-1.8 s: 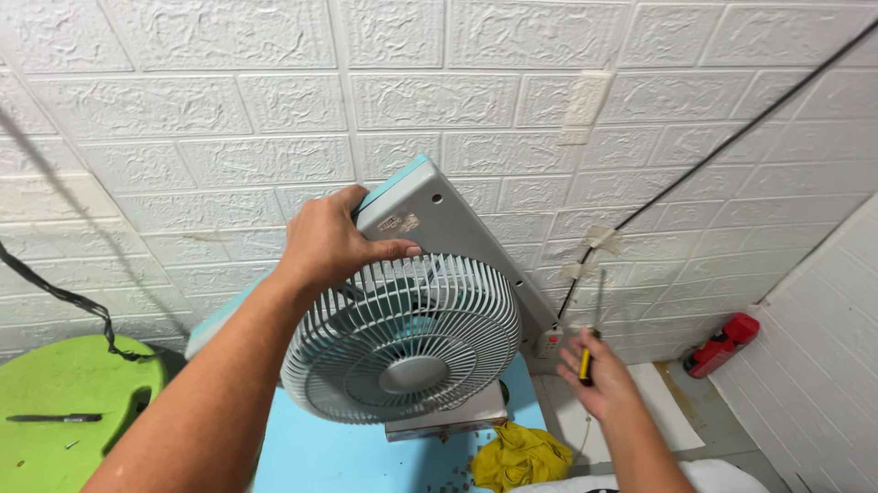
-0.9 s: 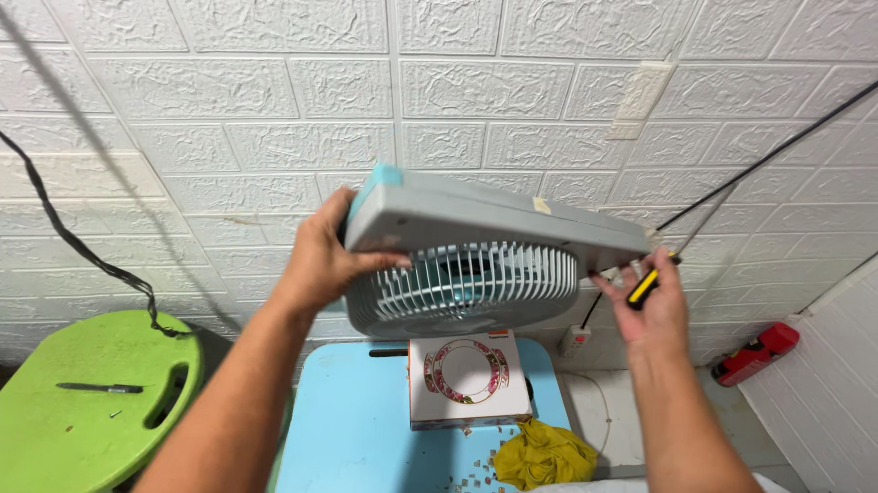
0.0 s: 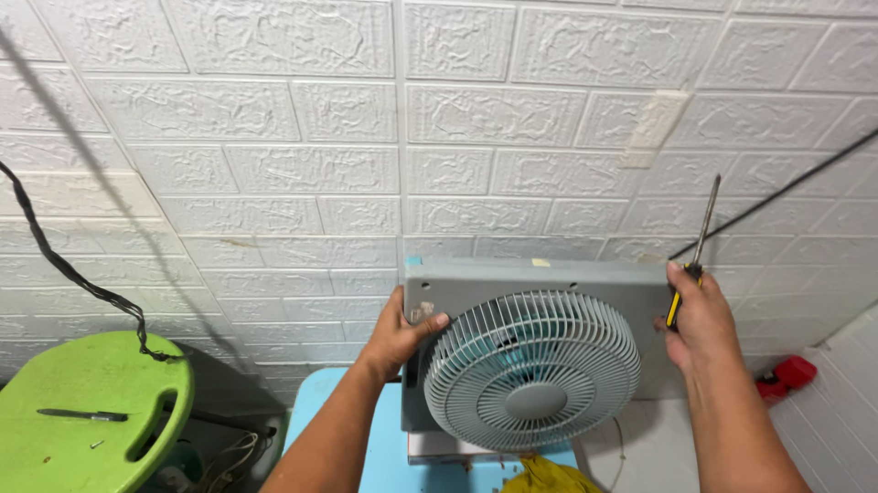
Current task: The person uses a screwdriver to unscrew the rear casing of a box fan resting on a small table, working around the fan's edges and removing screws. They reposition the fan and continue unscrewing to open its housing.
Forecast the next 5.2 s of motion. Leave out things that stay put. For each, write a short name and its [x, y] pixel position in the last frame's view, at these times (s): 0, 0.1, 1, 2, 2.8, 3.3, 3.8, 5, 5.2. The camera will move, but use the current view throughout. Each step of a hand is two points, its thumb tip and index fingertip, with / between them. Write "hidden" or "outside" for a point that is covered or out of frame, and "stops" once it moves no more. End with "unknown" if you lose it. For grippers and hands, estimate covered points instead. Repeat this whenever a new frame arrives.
gray and turquoise box fan: [532, 353] [530, 354] [490, 363] [537, 391] [545, 335] [536, 333] [539, 333] [497, 343] [483, 343]
yellow and black screwdriver: [694, 266] [687, 269] [630, 248] [670, 232] hidden hidden [639, 316] [545, 430] [562, 439]
left hand: [445, 319]/[430, 289] [442, 320]/[426, 293] [395, 305]/[384, 289] [414, 319]/[400, 308] [440, 315]/[408, 278] [448, 308]/[416, 271] [439, 301]/[399, 266] [429, 319]/[390, 289] [475, 319]/[449, 274]
right hand: [672, 265]/[672, 270] [667, 270]/[667, 272] [611, 246]/[608, 248] [640, 231]/[651, 242] unknown

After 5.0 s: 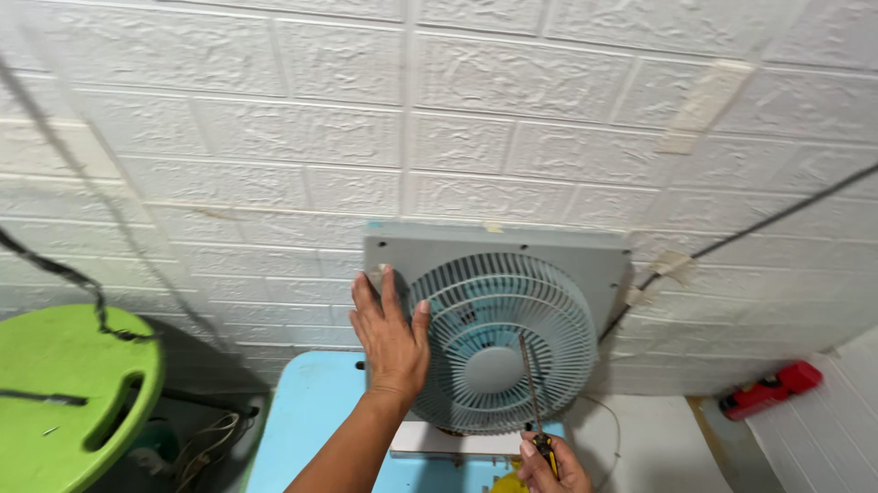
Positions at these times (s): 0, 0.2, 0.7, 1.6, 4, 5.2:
gray and turquoise box fan: [494, 331] [487, 331] [476, 331] [470, 328] [503, 329] [503, 329]
yellow and black screwdriver: [538, 422] [554, 432] [520, 427] [436, 480] hidden [413, 453]
left hand: [424, 305]/[384, 271] [474, 308]/[450, 259] [471, 312]/[456, 260] [463, 304]/[447, 249] [110, 405]/[98, 409] [310, 348]/[320, 348]
right hand: [526, 445]/[524, 433] [540, 447]/[536, 440] [511, 437]/[504, 443] outside unknown

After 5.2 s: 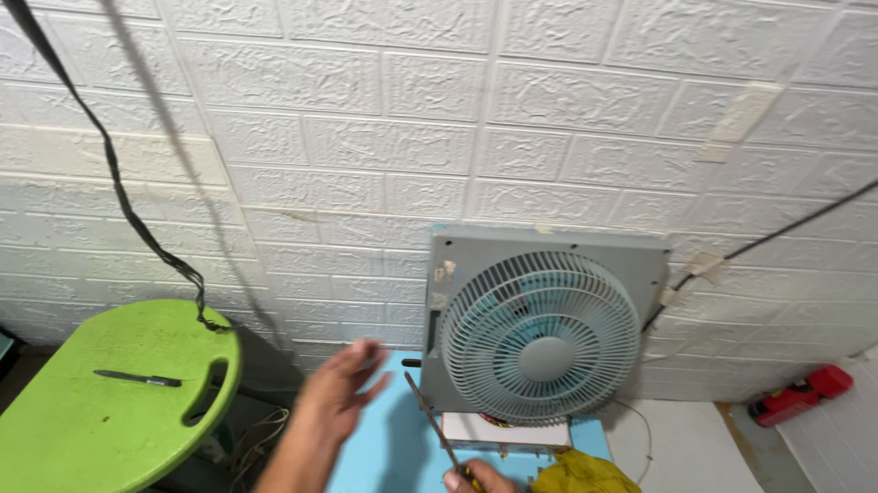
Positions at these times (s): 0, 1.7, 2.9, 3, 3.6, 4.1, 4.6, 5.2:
gray and turquoise box fan: [545, 329] [545, 329] [567, 324] [567, 323] [575, 341] [569, 351] [593, 368] [540, 393]
yellow and black screwdriver: [450, 452] hidden [711, 308] [713, 304] [714, 308] [725, 317] [736, 327] [677, 345]
left hand: [357, 347]/[365, 347] [477, 376]/[481, 389] [445, 279]/[437, 290] [440, 281]/[433, 294] [435, 299]/[429, 319] [449, 337]/[444, 355] [465, 354]/[457, 373] [408, 370]/[406, 388]

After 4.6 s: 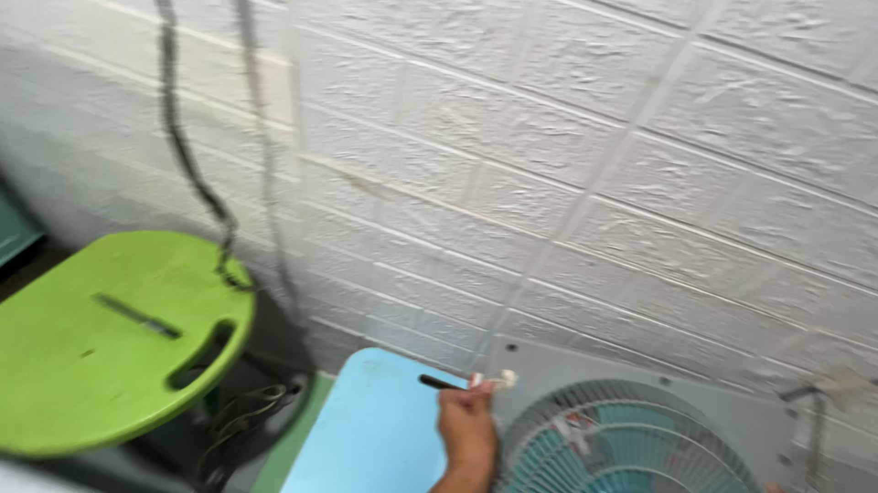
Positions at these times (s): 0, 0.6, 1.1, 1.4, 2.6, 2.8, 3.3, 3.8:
gray and turquoise box fan: [634, 449] [565, 464] [546, 459] [532, 451] [592, 421] [609, 401] [593, 391] [589, 392]
yellow and black screwdriver: [815, 452] [742, 454] [731, 452] [718, 449] [827, 444] [830, 445] [771, 454] [765, 454]
left hand: [486, 384]/[472, 402] [419, 380]/[412, 399] [406, 380]/[404, 403] [398, 372]/[402, 394] [442, 296]/[431, 309] [458, 284]/[446, 298] [457, 285]/[445, 297] [448, 286]/[439, 292]
right hand: [725, 437]/[752, 461] [708, 453]/[736, 482] [704, 452]/[730, 482] [694, 450]/[718, 480] [784, 429]/[774, 446] [794, 423]/[783, 437] [747, 431]/[732, 451] [736, 441]/[732, 449]

